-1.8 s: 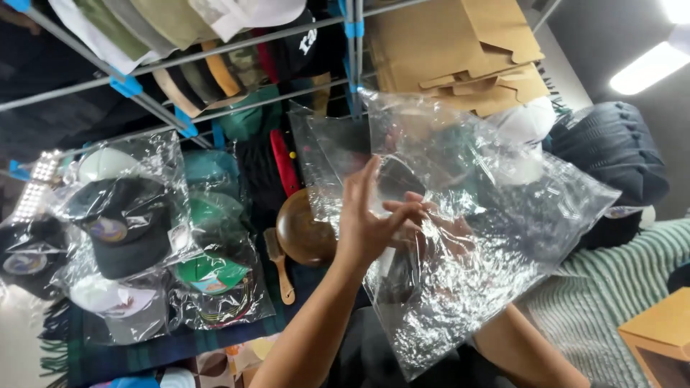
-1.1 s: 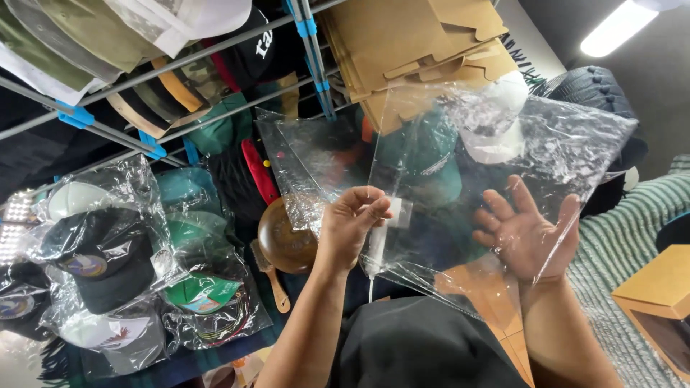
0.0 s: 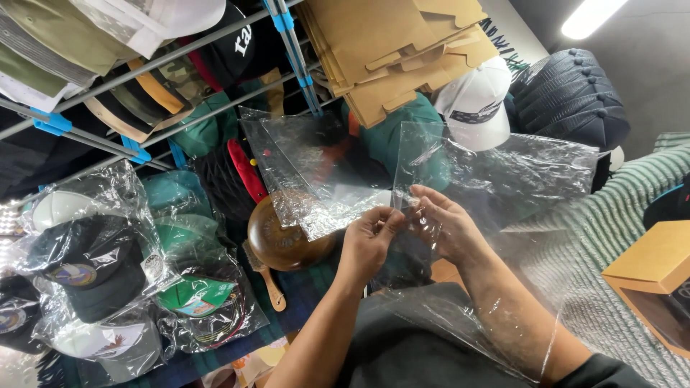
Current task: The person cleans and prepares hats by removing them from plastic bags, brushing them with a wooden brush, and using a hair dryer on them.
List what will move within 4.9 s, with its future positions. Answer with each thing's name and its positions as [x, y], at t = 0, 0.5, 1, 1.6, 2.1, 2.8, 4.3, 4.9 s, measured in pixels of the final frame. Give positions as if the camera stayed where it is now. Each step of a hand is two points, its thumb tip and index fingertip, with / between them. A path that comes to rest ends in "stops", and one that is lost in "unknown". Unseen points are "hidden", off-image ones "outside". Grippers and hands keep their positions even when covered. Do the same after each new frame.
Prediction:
clear plastic bag: [494, 237] [485, 234] [466, 234] [475, 226] [493, 214] [465, 179] [250, 202] [293, 181]
left hand: [406, 213]/[407, 219] [395, 205]/[399, 209] [373, 201]/[380, 203] [376, 184]/[381, 182] [356, 193]/[359, 180] [331, 222]/[340, 221] [318, 281]/[278, 256] [360, 244]/[346, 235]
right hand: [424, 201]/[414, 187] [413, 205]/[406, 200] [410, 197]/[401, 194] [410, 185]/[397, 193] [433, 174]/[414, 168] [436, 151]/[438, 154] [327, 252]/[324, 249] [374, 237]/[349, 243]

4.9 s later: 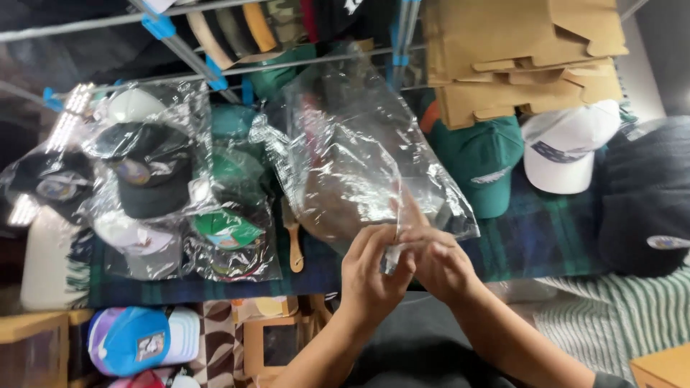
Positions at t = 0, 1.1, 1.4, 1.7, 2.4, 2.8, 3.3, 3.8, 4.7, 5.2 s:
clear plastic bag: [367, 162] [324, 168] [353, 182] [366, 183] [389, 152] [382, 163] [378, 181] [409, 146] [215, 344] [171, 228]
dark green cap with white eagle logo: [482, 164] [482, 164] [482, 164] [482, 164] [476, 169] [488, 171] [580, 182] [560, 208] [533, 160] [524, 144]
left hand: [411, 247]/[401, 234] [288, 263]/[286, 259] [369, 267]/[369, 259] [394, 259]/[404, 241] [370, 226]/[372, 219] [355, 237]/[364, 236] [308, 165]/[311, 175] [398, 100]/[398, 101] [239, 209]/[259, 191] [209, 188]/[219, 170]
right hand: [428, 247]/[400, 243] [367, 225]/[380, 172] [383, 253]/[381, 197] [452, 270]/[432, 234] [490, 213]/[499, 213] [513, 217]/[511, 208] [568, 216]/[558, 181] [600, 319]/[610, 334] unknown

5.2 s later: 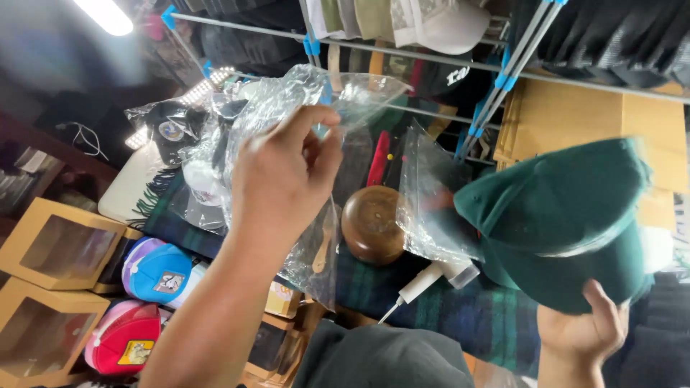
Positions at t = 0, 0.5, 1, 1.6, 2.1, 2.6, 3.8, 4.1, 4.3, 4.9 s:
clear plastic bag: [296, 151] [347, 187] [370, 214] [357, 155] [336, 183] [280, 197] [402, 213] [404, 216] [409, 218] [442, 200]
dark green cap with white eagle logo: [561, 224] [495, 292] stops
left hand: [331, 136]/[340, 128] [403, 204]/[405, 197] [408, 218]/[420, 214] [256, 193]/[249, 182] [330, 286]/[336, 258] [318, 189]/[304, 172] [464, 341]/[486, 317] [486, 300]/[501, 265] [480, 313]/[487, 290] [454, 239]/[469, 209]
right hand: [570, 286]/[591, 295] [536, 306]/[570, 316] [453, 242]/[450, 220] [473, 168]/[463, 167] [334, 214]/[326, 214] [293, 274]/[288, 273] [468, 247]/[463, 246] [462, 256]/[458, 254] [455, 258]/[455, 251] [517, 290]/[527, 286]

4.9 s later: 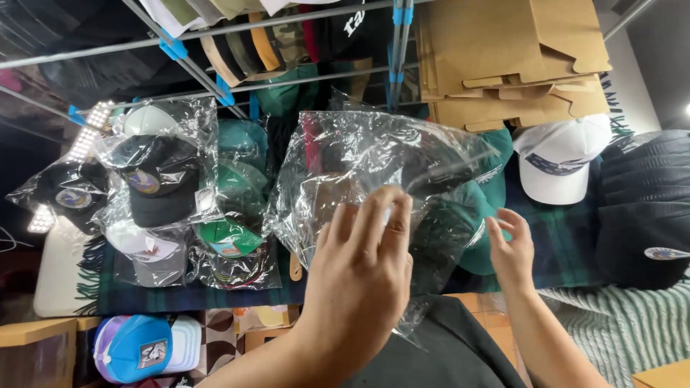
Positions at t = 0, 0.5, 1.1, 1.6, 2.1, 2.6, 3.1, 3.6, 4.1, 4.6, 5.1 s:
clear plastic bag: [372, 194] [370, 188] [344, 183] [348, 185] [360, 187] [371, 193] [359, 205] [375, 218] [367, 236] [362, 199] [337, 191]
dark green cap with white eagle logo: [464, 226] [514, 220] [519, 207] [403, 184] [346, 184] [332, 179] [328, 182] [332, 212] [319, 237] [322, 210] [336, 225]
left hand: [400, 232]/[403, 195] [397, 218]/[401, 178] [409, 190]/[420, 130] [464, 236]/[471, 188] [507, 319]/[537, 283] [398, 336]/[408, 294] [343, 264]/[343, 261] [236, 219]/[233, 199] [272, 231]/[275, 208] [269, 205]/[274, 198] [309, 252]/[315, 245]
right hand: [488, 224]/[495, 215] [549, 241]/[552, 239] [537, 276]/[557, 254] [465, 236]/[467, 240] [394, 219]/[396, 204] [381, 200]/[383, 188] [376, 195]/[374, 186] [391, 211]/[382, 186] [375, 226]/[367, 205] [470, 168]/[439, 161] [432, 204]/[408, 210]

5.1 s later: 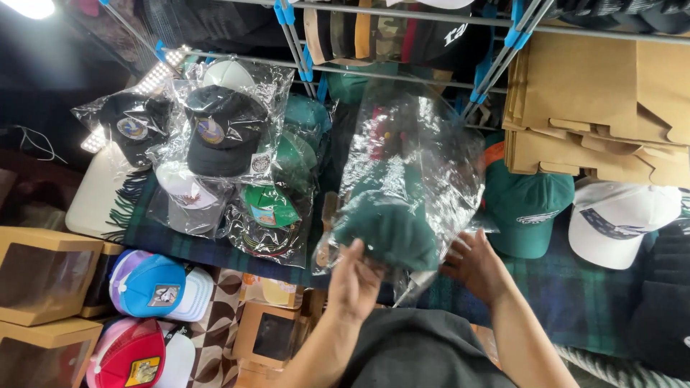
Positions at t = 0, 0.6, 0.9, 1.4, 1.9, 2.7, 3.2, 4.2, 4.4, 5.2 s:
clear plastic bag: [401, 189] [397, 187] [396, 182] [394, 182] [390, 182] [396, 195] [388, 221] [387, 179] [398, 162] [392, 242]
dark green cap with white eagle logo: [388, 221] [385, 213] [390, 214] [392, 219] [390, 220] [401, 220] [398, 259] [377, 241] [383, 228] [357, 282]
left hand: [358, 240]/[363, 234] [306, 243]/[313, 238] [345, 214]/[339, 204] [333, 209]/[338, 205] [349, 180]/[343, 176] [361, 170]/[354, 174] [355, 187]/[353, 183] [341, 194]/[337, 203] [322, 198]/[309, 181] [310, 227]/[314, 225]
right hand: [482, 228]/[452, 228] [459, 191]/[458, 193] [450, 190]/[447, 191] [456, 202]/[451, 202] [454, 176]/[451, 179] [444, 198]/[442, 196] [423, 227]/[422, 220] [469, 192]/[468, 191] [495, 187]/[506, 166] [513, 276]/[500, 222]

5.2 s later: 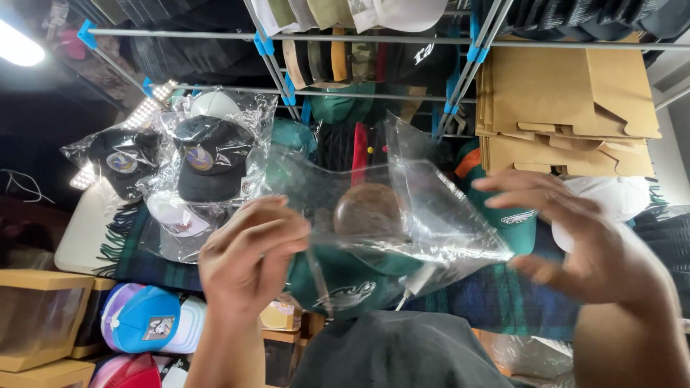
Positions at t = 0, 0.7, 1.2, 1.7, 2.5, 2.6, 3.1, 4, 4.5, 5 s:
clear plastic bag: [377, 237] [402, 203] [399, 196] [449, 190] [394, 233] [387, 216] [313, 154] [339, 217] [257, 240] [132, 236]
dark green cap with white eagle logo: [347, 278] [381, 201] [388, 197] [451, 198] [416, 230] [409, 214] [319, 157] [346, 219] [255, 236] [130, 232]
left hand: [300, 229]/[303, 227] [303, 247]/[285, 205] [300, 215]/[294, 192] [404, 255]/[391, 238] [307, 295]/[297, 228] [306, 302]/[302, 236] [290, 250]/[283, 239] [307, 282]/[296, 265] [234, 289]/[213, 269] [87, 287]/[78, 267]
right hand: [494, 263]/[477, 214] [436, 234]/[431, 212] [453, 240]/[439, 222] [480, 244]/[472, 215] [450, 228]/[448, 228] [433, 223]/[436, 226] [335, 210]/[337, 218] [392, 235]/[405, 246] [316, 234]/[313, 234] [196, 209]/[193, 207]

